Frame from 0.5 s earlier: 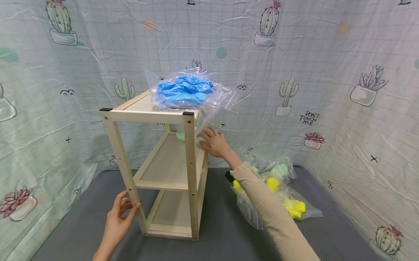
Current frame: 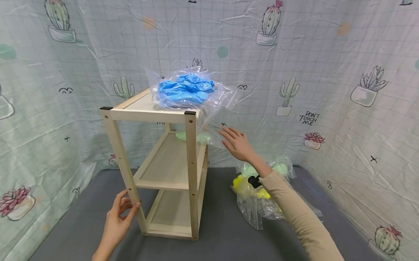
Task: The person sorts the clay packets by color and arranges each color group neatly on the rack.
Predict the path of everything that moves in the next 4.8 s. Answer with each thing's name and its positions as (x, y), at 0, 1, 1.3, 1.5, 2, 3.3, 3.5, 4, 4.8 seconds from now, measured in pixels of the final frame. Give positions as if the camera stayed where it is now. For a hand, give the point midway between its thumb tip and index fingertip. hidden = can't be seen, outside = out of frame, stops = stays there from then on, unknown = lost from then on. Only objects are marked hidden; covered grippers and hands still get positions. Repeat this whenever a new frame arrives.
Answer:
green clay packet in clear bag: (280, 169) (280, 169) (279, 171) (279, 172) (282, 174) (295, 185) (297, 186) (302, 180) (291, 172)
right hand: (219, 137) (280, 164) (281, 169) (281, 170) (284, 175) (296, 188) (298, 188) (304, 182) (292, 173)

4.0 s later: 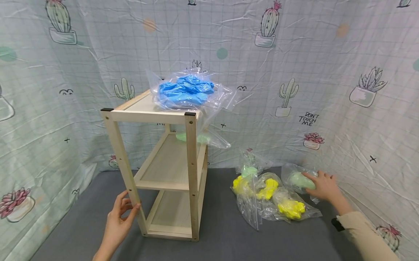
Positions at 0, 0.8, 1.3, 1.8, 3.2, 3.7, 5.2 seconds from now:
green clay packet in clear bag: (302, 181) (290, 172) (271, 166) (245, 159) (184, 148) stops
right hand: (303, 182) (291, 173) (273, 167) (247, 159) (187, 149) (188, 154) (238, 151)

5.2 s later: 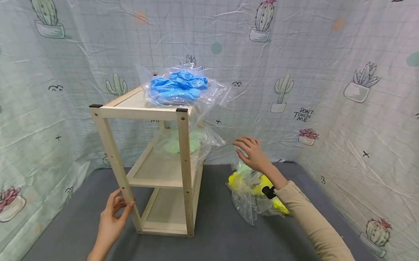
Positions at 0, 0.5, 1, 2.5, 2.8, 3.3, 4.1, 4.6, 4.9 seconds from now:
green clay packet in clear bag: (244, 168) (244, 168) (243, 168) (247, 162) (249, 157) (242, 145) (201, 148) (179, 158) (169, 164)
right hand: (233, 148) (243, 162) (239, 165) (250, 163) (250, 158) (242, 147) (206, 147) (180, 155) (176, 166)

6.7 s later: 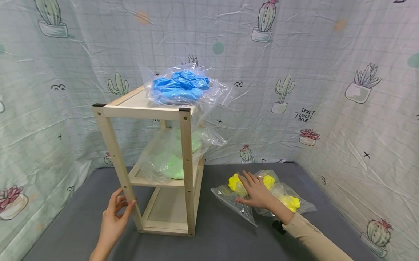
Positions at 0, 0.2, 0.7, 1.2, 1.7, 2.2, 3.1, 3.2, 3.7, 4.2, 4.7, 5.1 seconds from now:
yellow clay packet in clear bag: (236, 184) (237, 185) (237, 185) (236, 185) (234, 185) (222, 173) (199, 179) (199, 179) (198, 184) (198, 184) (197, 182) (197, 175)
right hand: (236, 188) (237, 190) (234, 192) (234, 192) (234, 190) (222, 177) (192, 168) (192, 168) (191, 168) (189, 171) (192, 170) (201, 170)

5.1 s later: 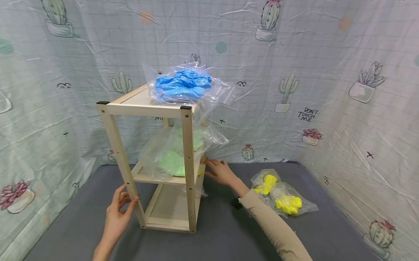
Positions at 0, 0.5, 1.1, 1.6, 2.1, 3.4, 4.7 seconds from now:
yellow clay packet in clear bag: (288, 204) (288, 204) (288, 204) (288, 204) (287, 203) (285, 206) (277, 190)
right hand: (203, 168) (226, 172) (262, 187) (287, 196) (287, 201) (283, 206) (276, 190)

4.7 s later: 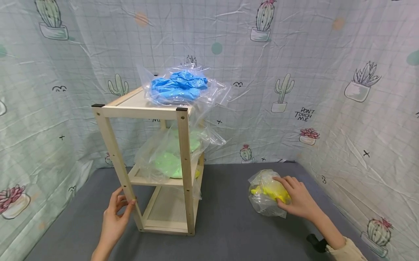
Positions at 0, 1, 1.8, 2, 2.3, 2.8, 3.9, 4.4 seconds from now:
yellow clay packet in clear bag: (275, 191) (205, 175) (193, 184) (183, 189) stops
right hand: (274, 190) (205, 172) (186, 181) (184, 185) (184, 193) (194, 193) (271, 190) (276, 185)

